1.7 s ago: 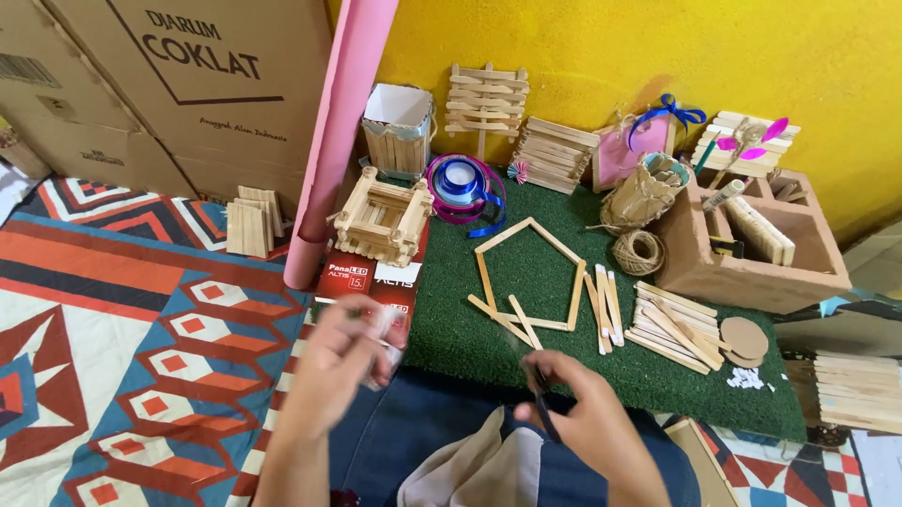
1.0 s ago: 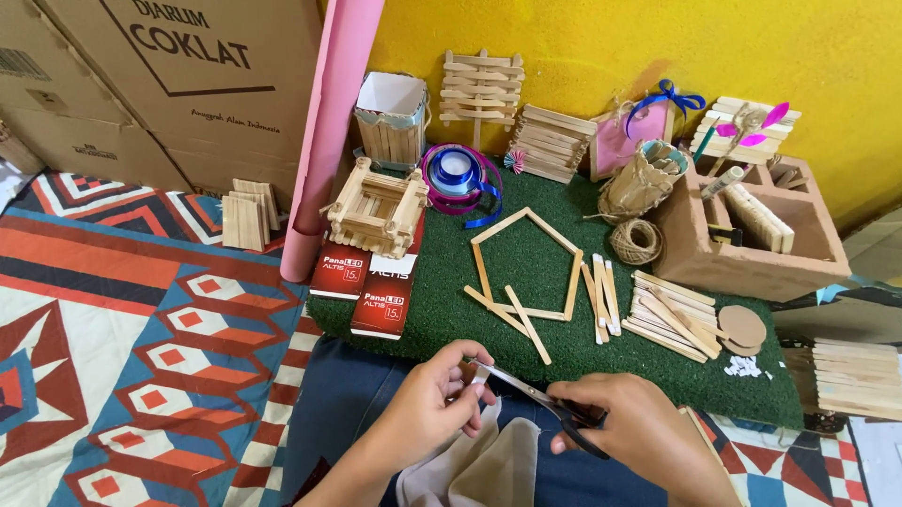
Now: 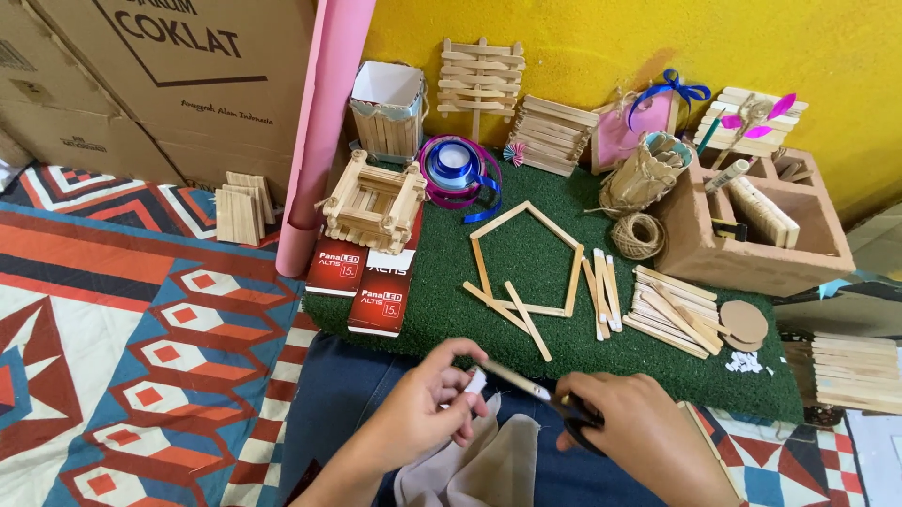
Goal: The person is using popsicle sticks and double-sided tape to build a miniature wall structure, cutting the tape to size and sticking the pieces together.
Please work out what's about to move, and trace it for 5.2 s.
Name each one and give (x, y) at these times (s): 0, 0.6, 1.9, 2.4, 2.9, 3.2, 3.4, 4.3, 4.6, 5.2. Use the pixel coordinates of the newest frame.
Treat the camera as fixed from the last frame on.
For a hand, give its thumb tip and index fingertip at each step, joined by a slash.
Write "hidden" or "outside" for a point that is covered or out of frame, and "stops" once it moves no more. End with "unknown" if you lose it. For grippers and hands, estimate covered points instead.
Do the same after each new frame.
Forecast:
black-handled scissors: (551, 399) (446, 307) stops
white double-sided tape roll: (471, 392) (429, 372) (489, 404) (493, 390) (505, 413) (508, 420) (508, 421) (506, 423) (501, 425) (495, 406)
wooden popsicle stick: (527, 321) (527, 321) (528, 318) (519, 363) (519, 429) (521, 432) (520, 433) (519, 420) (509, 440) (563, 350)
left hand: (469, 401)/(484, 359) (413, 371)/(427, 337) (483, 412)/(495, 367) (505, 378)/(509, 349) (530, 414)/(545, 394) (529, 420)/(544, 406) (528, 422)/(544, 409) (522, 429)/(526, 423) (521, 428)/(544, 410) (487, 418)/(504, 378)
right hand: (580, 428)/(564, 408) (447, 342)/(471, 324) (546, 352)/(557, 322) (539, 402)/(551, 370) (560, 389)/(558, 384) (552, 392)/(551, 386) (550, 392)/(550, 385) (536, 386)/(572, 351) (552, 384)/(543, 347) (579, 317)/(577, 303)

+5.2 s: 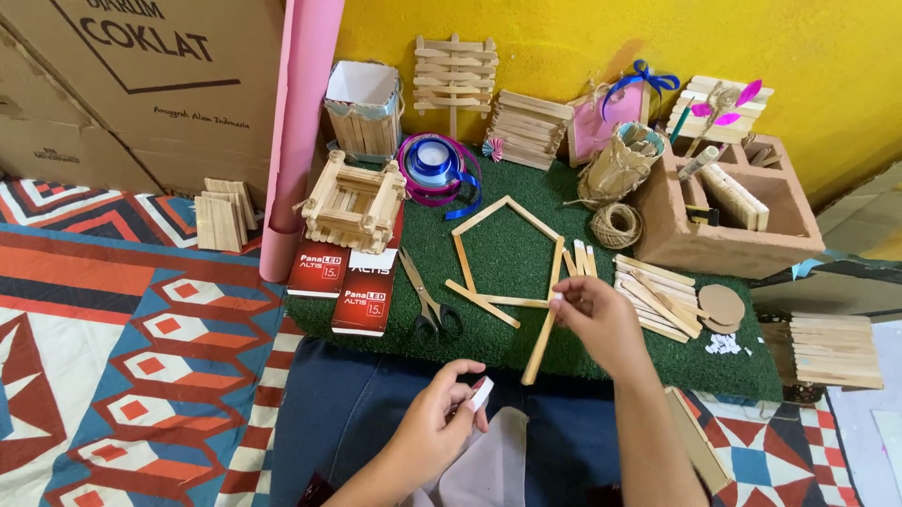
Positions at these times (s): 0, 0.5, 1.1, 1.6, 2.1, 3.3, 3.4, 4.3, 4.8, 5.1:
black-handled scissors: (424, 297) (424, 297) (424, 297) (425, 296) (465, 364) (501, 404) (501, 405) (437, 325) (421, 305) (421, 305)
white double-sided tape roll: (476, 399) (471, 385) (435, 389) (397, 396) (403, 393) (435, 394) (435, 394) (396, 380) (414, 390) (438, 385)
wooden popsicle stick: (543, 339) (535, 314) stops
left hand: (468, 410)/(484, 370) (467, 420)/(469, 350) (444, 409)/(445, 379) (401, 385)/(407, 363) (408, 382)/(413, 356) (438, 401)/(448, 374) (437, 400)/(448, 374) (389, 387)/(399, 354) (399, 387)/(412, 353) (427, 392)/(440, 353)
right hand: (556, 306)/(554, 292) (486, 371)/(483, 350) (450, 401)/(447, 392) (435, 338)/(450, 312) (487, 395)/(472, 368) (502, 457)/(511, 421) (502, 454)/(512, 418) (436, 356)/(464, 326) (422, 349)/(419, 343) (451, 366)/(446, 355)

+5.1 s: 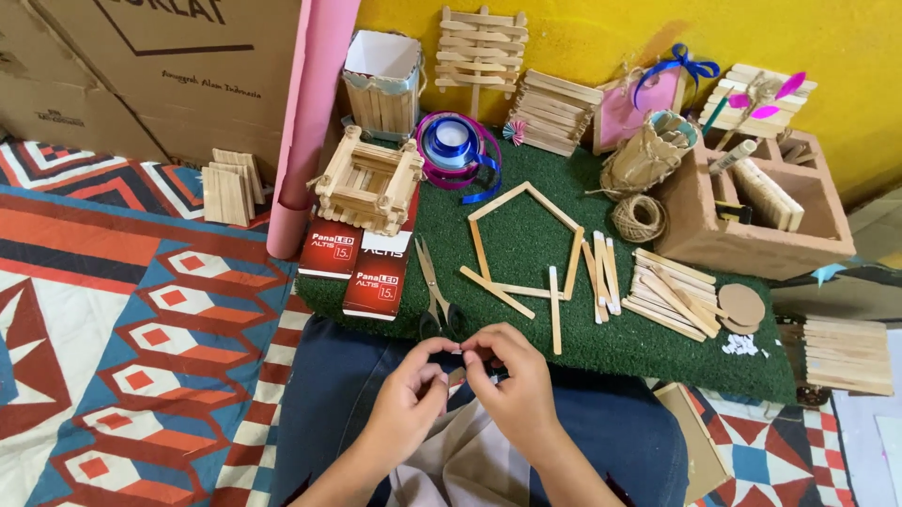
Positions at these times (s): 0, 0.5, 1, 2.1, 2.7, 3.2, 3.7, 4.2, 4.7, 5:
white double-sided tape roll: (452, 380) (483, 401) (492, 370) (482, 364) (486, 363) (488, 383) (486, 377) (476, 372) (430, 399) (404, 402)
wooden popsicle stick: (554, 310) (556, 311) (475, 369) (466, 384) (460, 373) (603, 276) stops
left hand: (441, 386)/(456, 348) (475, 403)/(488, 371) (495, 380)/(509, 362) (490, 386)/(503, 366) (486, 382)/(500, 363) (490, 410)/(498, 383) (484, 417)/(484, 356) (486, 422)/(486, 362) (431, 395)/(436, 372) (409, 392)/(414, 367)
right hand: (470, 363)/(464, 352) (554, 340)/(570, 321) (513, 392)/(524, 371) (520, 390)/(522, 385) (509, 391)/(511, 378) (640, 302)/(642, 299) (510, 394)/(511, 372) (494, 408)/(500, 390) (480, 344)/(475, 331) (438, 335)/(451, 306)

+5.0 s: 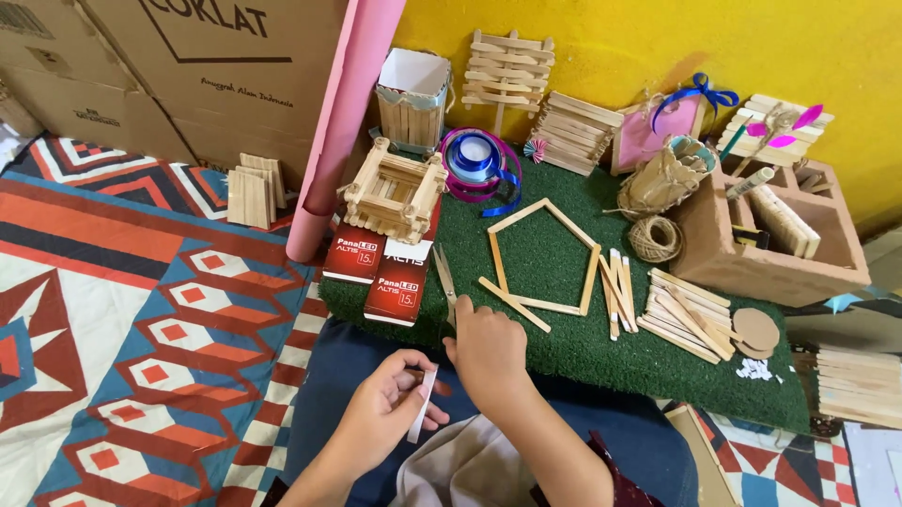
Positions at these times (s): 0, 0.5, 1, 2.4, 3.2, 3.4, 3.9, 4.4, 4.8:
black-handled scissors: (451, 299) (518, 352) (536, 416) (538, 416) (533, 413) (530, 402) (466, 292) (465, 300) (465, 300)
white double-sided tape roll: (421, 403) (439, 392) (466, 399) (475, 402) (470, 409) (453, 406) (424, 387) (443, 393) (455, 389)
left hand: (427, 393)/(432, 369) (446, 380)/(453, 357) (475, 393)/(486, 370) (481, 405)/(494, 381) (477, 407)/(489, 386) (456, 408)/(470, 375) (425, 374)/(434, 332) (446, 384)/(457, 332) (458, 383)/(445, 315)
right hand: (455, 341)/(470, 313) (529, 382)/(518, 346) (527, 472)/(540, 421) (536, 475)/(541, 421) (544, 471)/(548, 422) (542, 465)/(555, 414) (452, 323)/(473, 311) (468, 351)/(470, 345) (509, 360)/(510, 347)

